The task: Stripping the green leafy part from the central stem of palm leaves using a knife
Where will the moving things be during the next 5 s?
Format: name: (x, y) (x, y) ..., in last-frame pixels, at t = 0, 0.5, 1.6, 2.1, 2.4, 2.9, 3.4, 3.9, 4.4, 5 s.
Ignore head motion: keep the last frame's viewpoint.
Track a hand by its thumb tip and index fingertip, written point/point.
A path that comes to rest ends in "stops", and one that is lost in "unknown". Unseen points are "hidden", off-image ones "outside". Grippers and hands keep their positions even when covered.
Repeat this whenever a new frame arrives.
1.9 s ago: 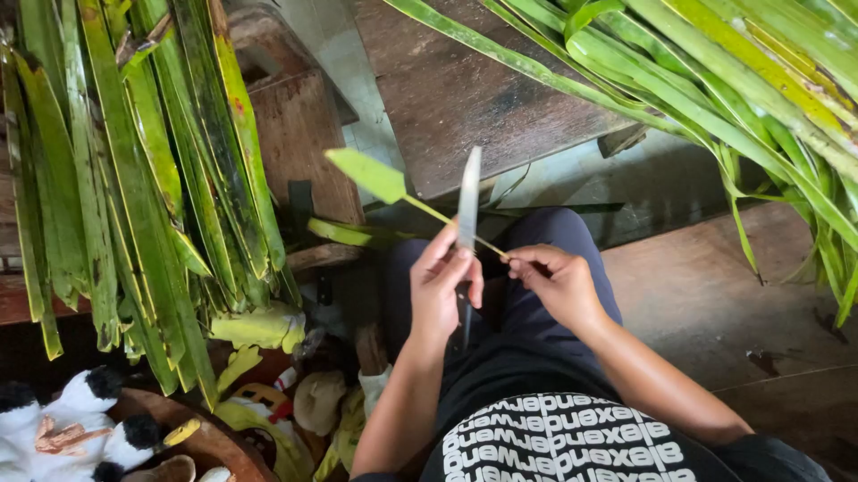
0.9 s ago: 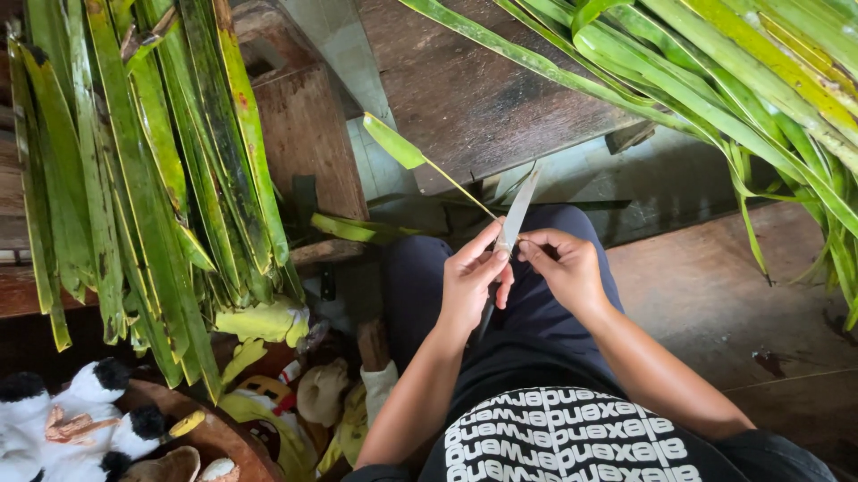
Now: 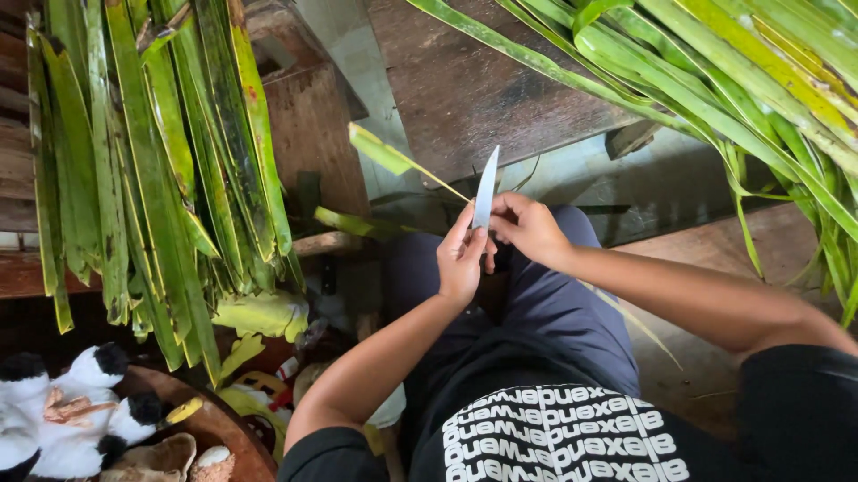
thin palm leaf stem: (503, 224) (505, 216) (528, 232) (537, 238) (550, 249) (585, 265) (596, 277) (601, 281) (605, 280) (617, 267)
left hand: (482, 229)/(471, 200) (486, 223)/(476, 196) (486, 232)/(472, 201) (486, 237)/(475, 205) (491, 239)/(482, 210) (492, 242)/(485, 216) (483, 236)/(476, 211) (468, 227)/(447, 196) (472, 230)/(449, 197) (471, 234)/(457, 208)
right hand: (488, 221)/(488, 216) (497, 215)/(493, 208) (499, 224)/(496, 214) (503, 224)/(498, 216) (510, 225)/(505, 219) (516, 231)/(508, 227) (513, 233)/(509, 223) (517, 241)/(516, 238) (520, 239)/(522, 233) (529, 237)/(532, 230)

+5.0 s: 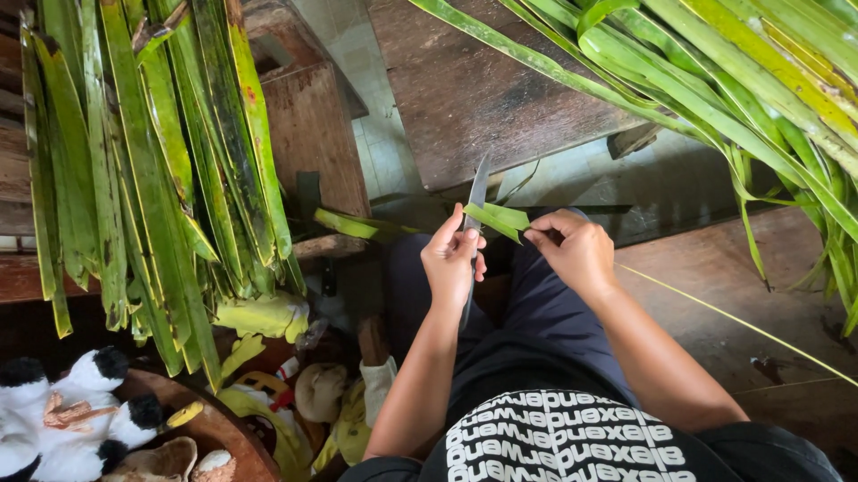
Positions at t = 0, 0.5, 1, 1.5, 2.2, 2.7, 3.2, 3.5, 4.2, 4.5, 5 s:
knife with dark handle: (472, 230) (482, 232) (473, 233) (474, 232) (510, 248) (498, 238) (491, 236) (483, 231) (464, 231) (489, 241) (492, 243)
thin palm leaf stem: (621, 266) (632, 248) (618, 263) (616, 271) (589, 278) (593, 283) (606, 293) (609, 299) (613, 300) (624, 313) (623, 310)
left hand: (474, 232)/(460, 205) (481, 237)/(474, 206) (474, 232)/(462, 203) (472, 234)/(451, 201) (510, 253)/(502, 217) (497, 242)/(490, 214) (492, 238)/(485, 215) (483, 234)/(478, 218) (466, 227)/(466, 217) (489, 241)/(457, 207) (491, 241)/(452, 204)
right hand: (533, 235)/(535, 229) (550, 234)/(552, 226) (534, 236)/(537, 228) (535, 236)/(535, 227) (523, 239)/(521, 231) (524, 240)/(521, 239) (519, 242)/(515, 244) stops

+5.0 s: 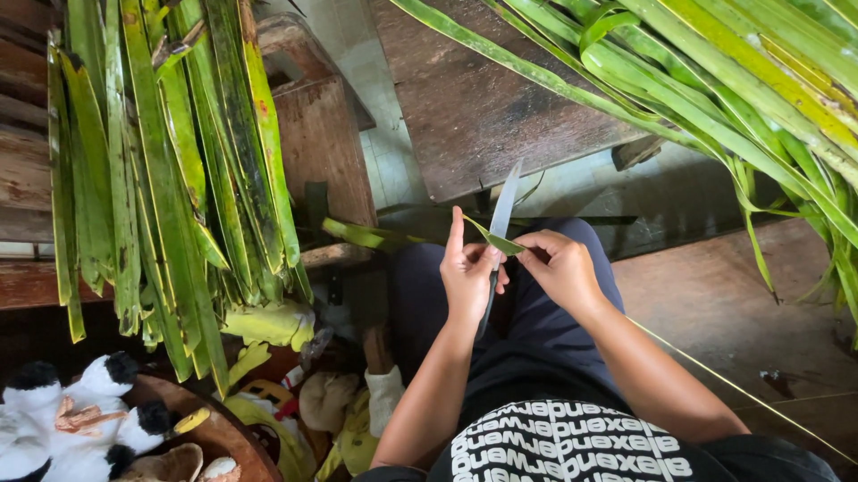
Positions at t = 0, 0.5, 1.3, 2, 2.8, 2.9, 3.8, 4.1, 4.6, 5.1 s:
knife with dark handle: (496, 249) (486, 249) (477, 245) (479, 247) (492, 251) (487, 249) (484, 248) (493, 250) (477, 243) (504, 256)
thin palm leaf stem: (627, 317) (625, 302) (639, 294) (626, 296) (601, 295) (600, 294) (609, 309) (609, 307) (616, 315) (615, 314)
left hand: (496, 248)/(456, 211) (489, 247)/(469, 218) (478, 243)/(469, 220) (479, 248)/(462, 216) (493, 253)/(485, 225) (487, 251)/(479, 224) (486, 250)/(477, 222) (497, 252)/(487, 226) (480, 244)/(467, 218) (507, 260)/(497, 228)
right hand: (522, 255)/(515, 249) (528, 253)/(523, 241) (534, 247)/(531, 241) (529, 256)/(525, 249) (521, 255)/(514, 251) stops

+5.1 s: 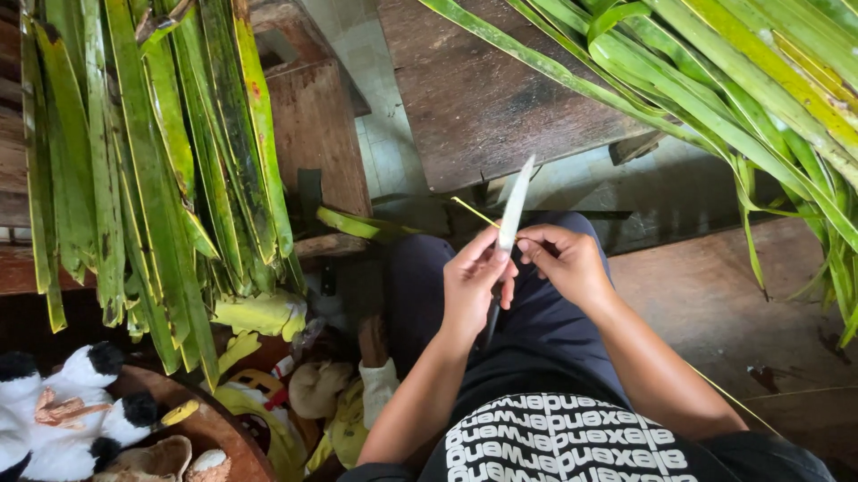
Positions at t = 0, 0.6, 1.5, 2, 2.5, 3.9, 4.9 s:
knife with dark handle: (504, 249) (513, 254) (483, 237) (470, 229) (497, 241) (505, 249) (492, 241)
thin palm leaf stem: (614, 308) (598, 293) (604, 302) (611, 303) (635, 314) (624, 297) (632, 307)
left hand: (507, 253)/(497, 221) (516, 257)/(507, 223) (483, 238)/(472, 206) (472, 230)/(462, 203) (499, 245)/(490, 217) (508, 250)/(499, 220) (493, 246)/(485, 219)

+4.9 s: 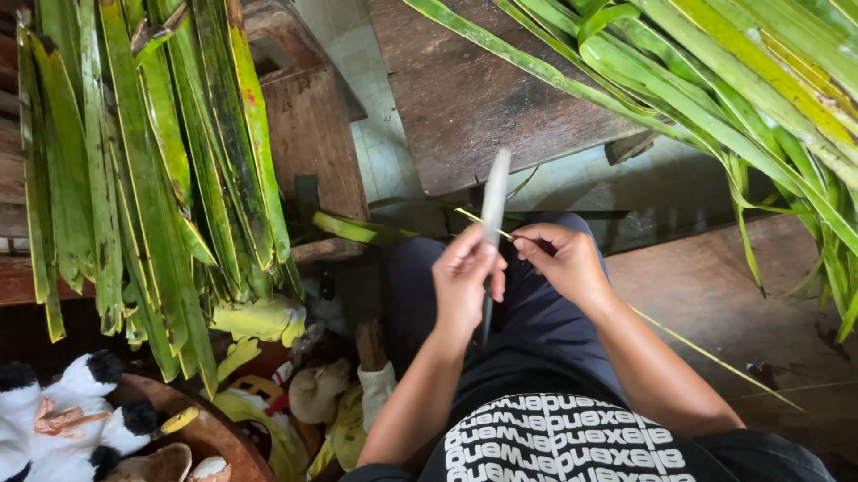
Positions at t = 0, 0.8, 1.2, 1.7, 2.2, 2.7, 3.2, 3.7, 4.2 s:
knife with dark handle: (489, 244) (502, 250) (492, 245) (506, 249) (519, 254) (514, 256) (522, 258) (491, 241) (472, 235)
thin palm leaf stem: (630, 308) (624, 294) (625, 298) (598, 286) (583, 273) (582, 273) (586, 276) (591, 280) (593, 279)
left hand: (490, 248)/(483, 221) (504, 256)/(490, 220) (495, 247)/(489, 221) (510, 253)/(498, 220) (518, 259)/(511, 224) (518, 257)/(511, 226) (524, 262)/(516, 228) (492, 244)/(483, 216) (474, 235)/(462, 209)

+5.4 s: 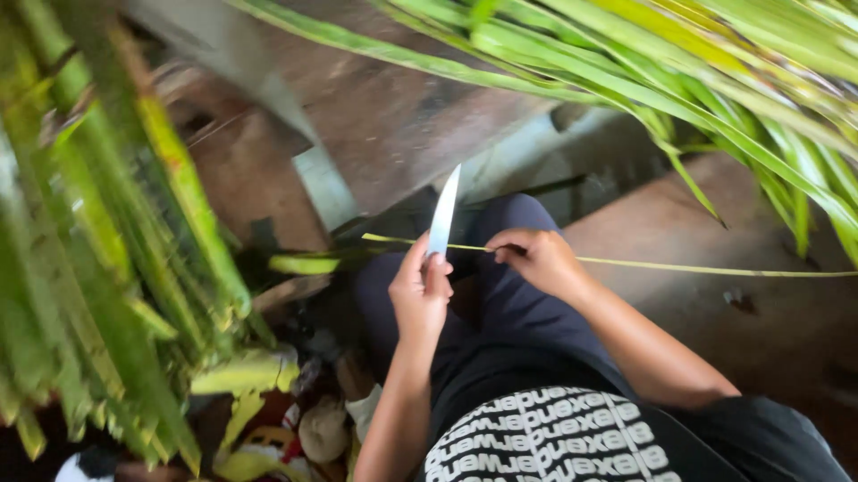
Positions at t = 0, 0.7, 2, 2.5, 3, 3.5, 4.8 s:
knife with dark handle: (436, 254) (430, 265) (511, 259) (540, 283) (512, 263) (508, 253) (449, 239)
thin palm leaf stem: (597, 261) (520, 188) (568, 159) hidden hidden hidden hidden
yellow-green palm leaf with red spot: (177, 174) (177, 174) (177, 174) (177, 174) (177, 174) (177, 174) (480, 86)
left hand: (438, 258)/(431, 236) (440, 274)/(430, 251) (520, 256)/(511, 245) (547, 284)/(544, 262) (515, 274)/(494, 241) (513, 262)/(499, 235) (458, 243)/(441, 224)
right hand: (502, 256)/(491, 248) (468, 247)/(461, 254) (542, 199)/(557, 175) (575, 247)/(568, 257) (527, 235)/(524, 242) (536, 243)/(537, 253) (480, 197)/(475, 200)

